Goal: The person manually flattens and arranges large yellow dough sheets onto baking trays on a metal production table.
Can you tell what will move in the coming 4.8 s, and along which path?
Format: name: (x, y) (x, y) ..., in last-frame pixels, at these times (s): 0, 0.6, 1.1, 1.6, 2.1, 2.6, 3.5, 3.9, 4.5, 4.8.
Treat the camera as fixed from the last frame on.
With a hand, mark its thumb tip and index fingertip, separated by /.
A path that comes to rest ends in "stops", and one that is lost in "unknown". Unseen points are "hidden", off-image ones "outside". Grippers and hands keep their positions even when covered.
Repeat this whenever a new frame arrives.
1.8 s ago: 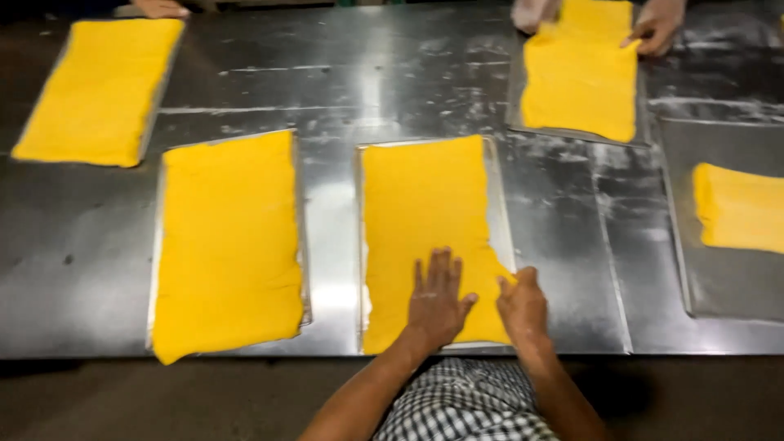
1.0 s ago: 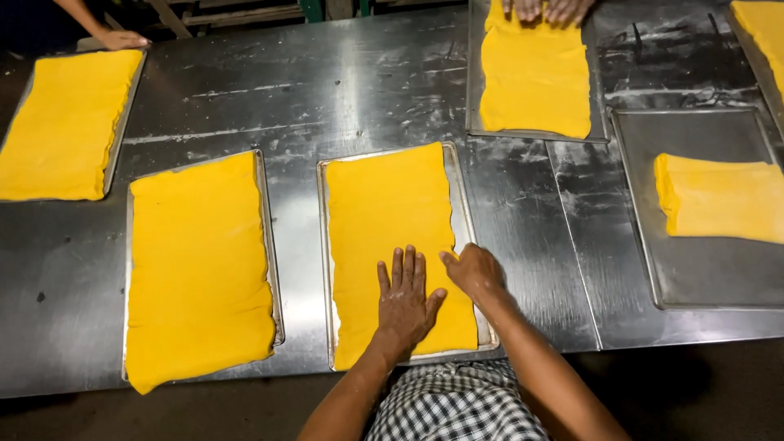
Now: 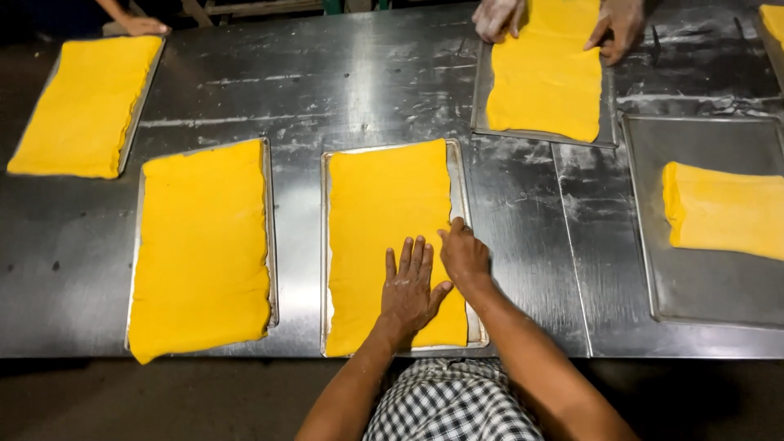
yellow dough sheet: (392, 245) (391, 247) (385, 242) (393, 235) (433, 263) (446, 262) (454, 275) (452, 276) (440, 243) (441, 232)
metal baking tray: (397, 247) (397, 247) (397, 247) (401, 240) (438, 263) (444, 259) (461, 277) (458, 278) (442, 244) (439, 236)
left hand: (449, 282)/(426, 245) (465, 279)/(438, 241) (448, 274)/(431, 236) (319, 282)/(319, 282) (430, 354)/(435, 354) (353, 302)/(344, 311) (390, 305)/(368, 292) (388, 298)/(372, 286) (359, 273)/(356, 266) (399, 268)/(373, 257)
right hand: (438, 232)/(454, 226) (438, 221)/(464, 217) (422, 211)/(440, 205) (485, 240)/(488, 238) (482, 196)/(490, 191) (491, 274)/(522, 251) (441, 291)/(470, 270) (438, 287)/(465, 265) (491, 232)/(520, 230) (435, 263)/(466, 233)

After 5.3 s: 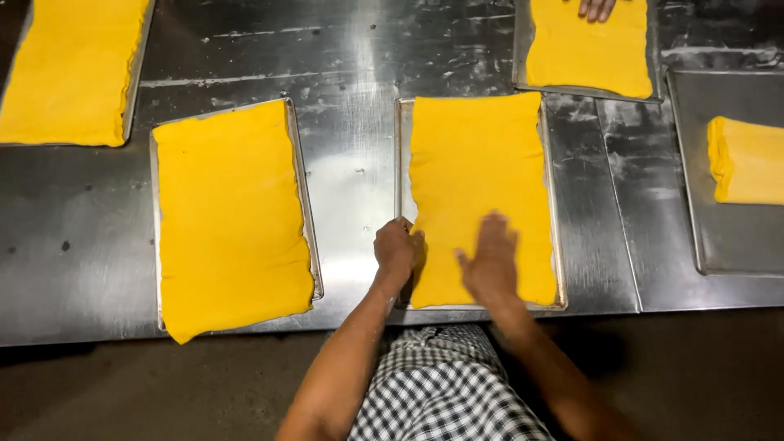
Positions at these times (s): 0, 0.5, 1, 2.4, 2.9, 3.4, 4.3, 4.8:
yellow dough sheet: (479, 198) (466, 205) (459, 193) (458, 194) (465, 197) (468, 198) (463, 199) (451, 202)
left hand: (422, 234)/(411, 232) (400, 241)/(391, 240) (407, 263)/(396, 251) (385, 299)/(379, 273) (386, 299)/(379, 274) (383, 296)/(375, 287) (426, 209)/(408, 215) (400, 203)/(390, 212)
right hand: (455, 251)/(487, 216) (415, 284)/(433, 241) (467, 272)/(493, 242) (436, 277)/(456, 237) (396, 303)/(394, 260) (414, 311)/(396, 284) (444, 245)/(451, 205) (413, 247)/(441, 206)

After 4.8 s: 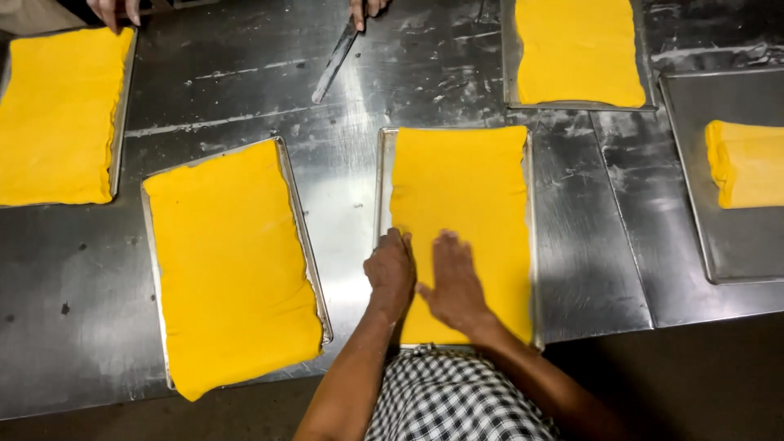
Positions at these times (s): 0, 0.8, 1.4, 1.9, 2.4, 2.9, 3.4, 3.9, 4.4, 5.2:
yellow dough sheet: (462, 233) (470, 229) (473, 240) (473, 243) (462, 242) (460, 242) (444, 230) (451, 220) (451, 225) (471, 232)
left hand: (409, 236)/(400, 244) (385, 253)/(379, 247) (392, 245)/(391, 249) (421, 212)/(412, 204) (386, 216)/(375, 211) (420, 191)/(386, 192) (375, 192)/(369, 194) (417, 202)/(384, 178) (370, 200)/(354, 187) (415, 139)/(386, 143)
right hand: (425, 280)/(452, 236) (413, 277)/(441, 236) (419, 291)/(421, 249) (416, 270)/(431, 226) (389, 275)/(400, 231) (426, 241)/(444, 205) (450, 206)/(475, 172) (459, 190)/(479, 156) (413, 211)/(424, 172) (425, 195)/(440, 162)

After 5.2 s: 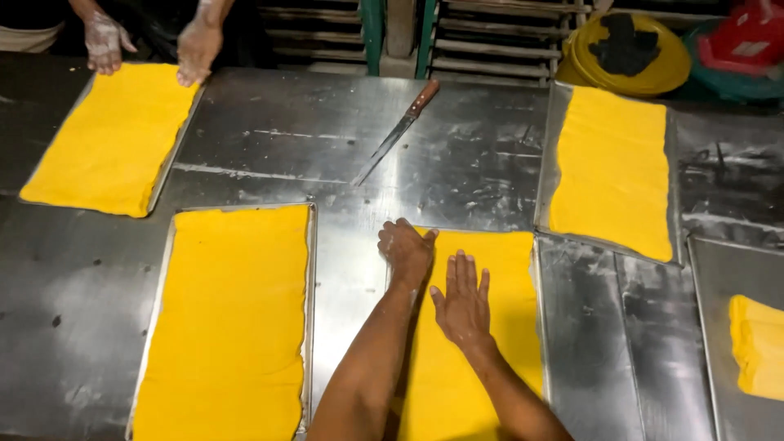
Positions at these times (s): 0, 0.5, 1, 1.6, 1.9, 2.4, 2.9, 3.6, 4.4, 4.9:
yellow dough sheet: (474, 337) (465, 331) (462, 327) (459, 327) (457, 328) (453, 330) (457, 340) (470, 352) (461, 346) (462, 340)
left hand: (433, 232)/(404, 228) (419, 228)/(409, 227) (398, 249)/(397, 227) (387, 240)/(393, 212) (411, 237)/(401, 219) (434, 252)/(413, 219) (432, 254)/(414, 223) (520, 309)/(509, 273) (510, 313)/(506, 276) (515, 315)/(513, 278)
right hand: (434, 288)/(454, 258) (467, 256)/(487, 228) (455, 252)/(484, 227) (400, 253)/(416, 222) (415, 259)/(420, 227) (454, 252)/(468, 223) (482, 271)/(504, 245) (514, 256)/(538, 265) (509, 271)/(523, 271) (514, 281)/(529, 284)

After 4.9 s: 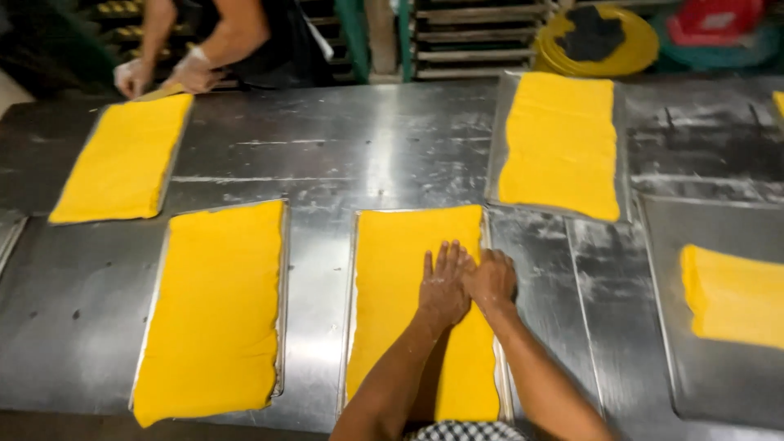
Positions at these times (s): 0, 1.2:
left hand: (468, 286)/(465, 252) (476, 266)/(463, 237)
right hand: (468, 256)/(484, 259) (469, 229)/(495, 233)

